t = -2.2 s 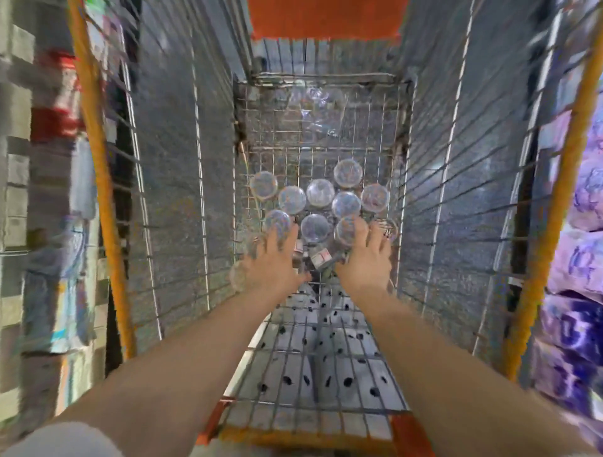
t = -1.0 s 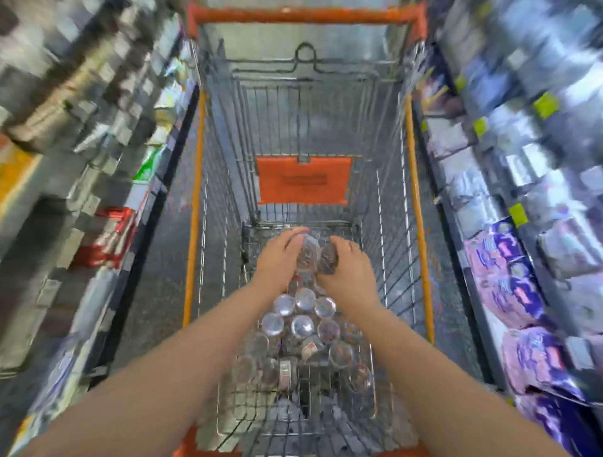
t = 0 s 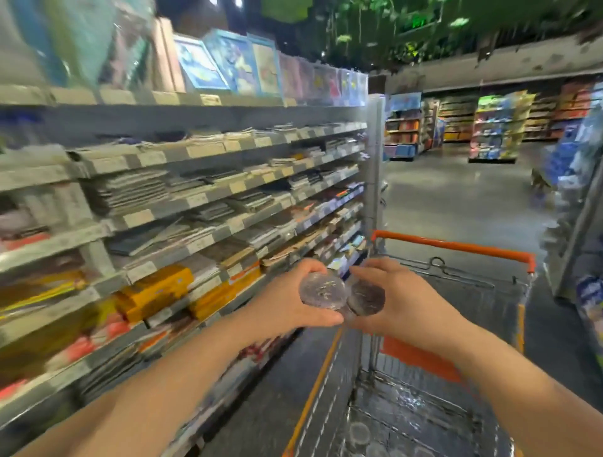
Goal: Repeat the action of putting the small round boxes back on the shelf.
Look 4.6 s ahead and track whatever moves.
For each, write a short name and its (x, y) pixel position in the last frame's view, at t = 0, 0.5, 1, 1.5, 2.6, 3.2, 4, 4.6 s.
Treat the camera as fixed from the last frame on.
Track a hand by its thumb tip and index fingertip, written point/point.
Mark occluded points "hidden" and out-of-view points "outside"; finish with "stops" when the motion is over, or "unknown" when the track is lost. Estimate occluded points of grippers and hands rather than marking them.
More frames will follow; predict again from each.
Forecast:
small round clear box of paper clips: (323, 291) outside outside outside outside outside outside outside
small round clear box of paper clips: (365, 296) outside outside outside outside outside outside outside
left hand: (345, 314)/(334, 272) outside outside outside outside outside outside outside
right hand: (340, 320)/(339, 259) outside outside outside outside outside outside outside

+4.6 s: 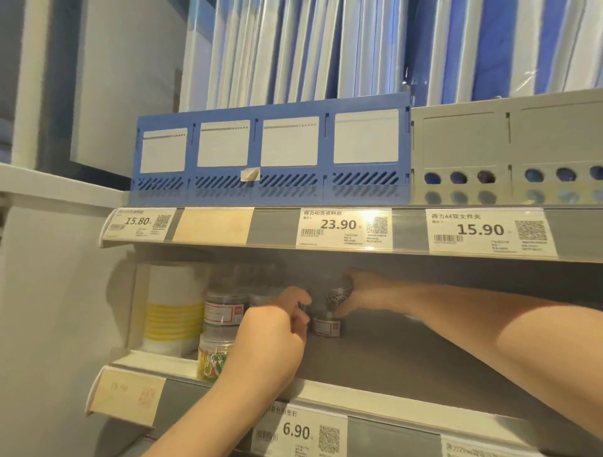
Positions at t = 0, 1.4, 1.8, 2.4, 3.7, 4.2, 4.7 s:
small round clear box of paper clips: (332, 295) (324, 298) (333, 312) stops
left hand: (296, 313)/(312, 292) (297, 318)/(313, 307) (297, 315)/(300, 311) outside unknown
right hand: (331, 313)/(336, 275) (319, 315)/(324, 281) (343, 306)/(352, 282) outside unknown

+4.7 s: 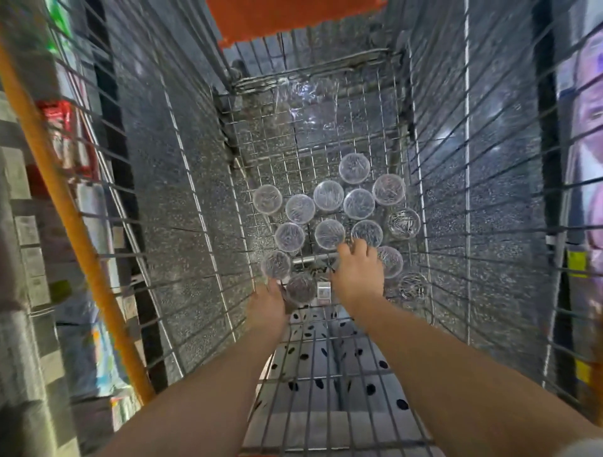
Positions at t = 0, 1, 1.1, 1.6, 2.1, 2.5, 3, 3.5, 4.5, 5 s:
small round clear box of paper clips: (261, 297) (313, 256) (343, 255) hidden hidden hidden hidden hidden hidden hidden
small round clear box of paper clips: (341, 265) (392, 248) (433, 242) hidden hidden hidden hidden hidden hidden hidden
left hand: (287, 310)/(273, 278) (336, 290)/(318, 210) (360, 297)/(334, 195) unknown
right hand: (341, 269)/(343, 247) (391, 268)/(393, 214) (419, 275)/(435, 200) unknown

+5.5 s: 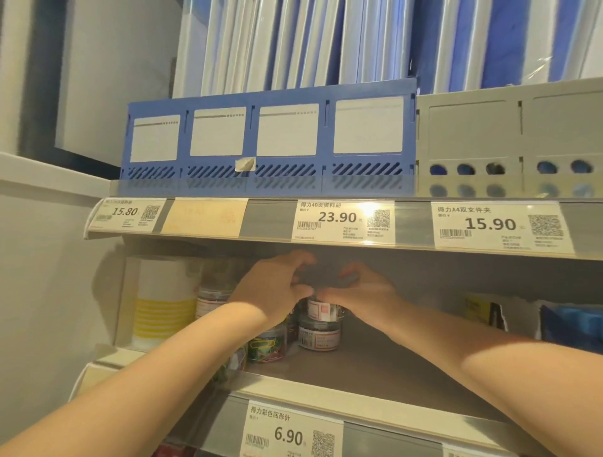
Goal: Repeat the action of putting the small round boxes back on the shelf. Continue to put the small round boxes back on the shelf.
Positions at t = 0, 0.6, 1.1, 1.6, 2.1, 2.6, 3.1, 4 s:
left hand: (311, 284)/(316, 256) (300, 274)/(320, 272) (320, 279)/(335, 269) outside/(601, 405) unknown
right hand: (314, 290)/(333, 272) (316, 299)/(329, 282) (345, 320)/(351, 285) outside/(545, 444) unknown

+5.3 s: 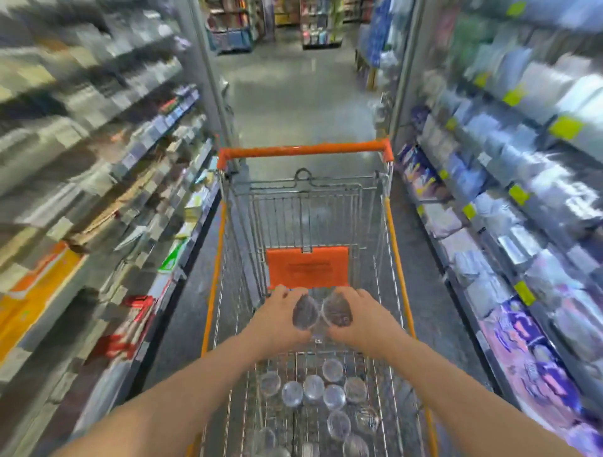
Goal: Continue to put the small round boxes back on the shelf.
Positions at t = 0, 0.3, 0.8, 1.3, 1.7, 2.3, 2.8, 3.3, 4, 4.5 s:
small round clear box of paper clips: (305, 313) (340, 326) hidden hidden hidden hidden hidden hidden hidden hidden
small round clear box of paper clips: (336, 310) (396, 317) hidden hidden hidden hidden hidden hidden hidden hidden
left hand: (316, 329)/(309, 289) (371, 349)/(356, 294) unknown
right hand: (321, 327)/(330, 291) (370, 352)/(365, 287) unknown

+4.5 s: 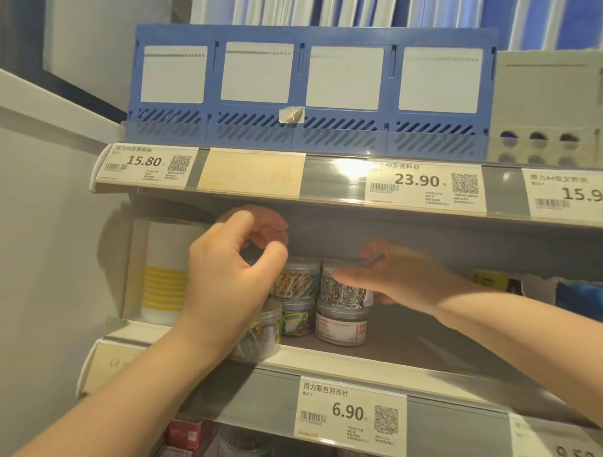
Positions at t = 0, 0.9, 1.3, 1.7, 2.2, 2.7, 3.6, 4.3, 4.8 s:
small round clear box of paper clips: (346, 284) outside hidden hidden hidden hidden hidden hidden hidden
left hand: (277, 245)/(293, 231) (366, 306)/(379, 309) unknown
right hand: (329, 271)/(348, 256) (393, 318)/(397, 276) unknown

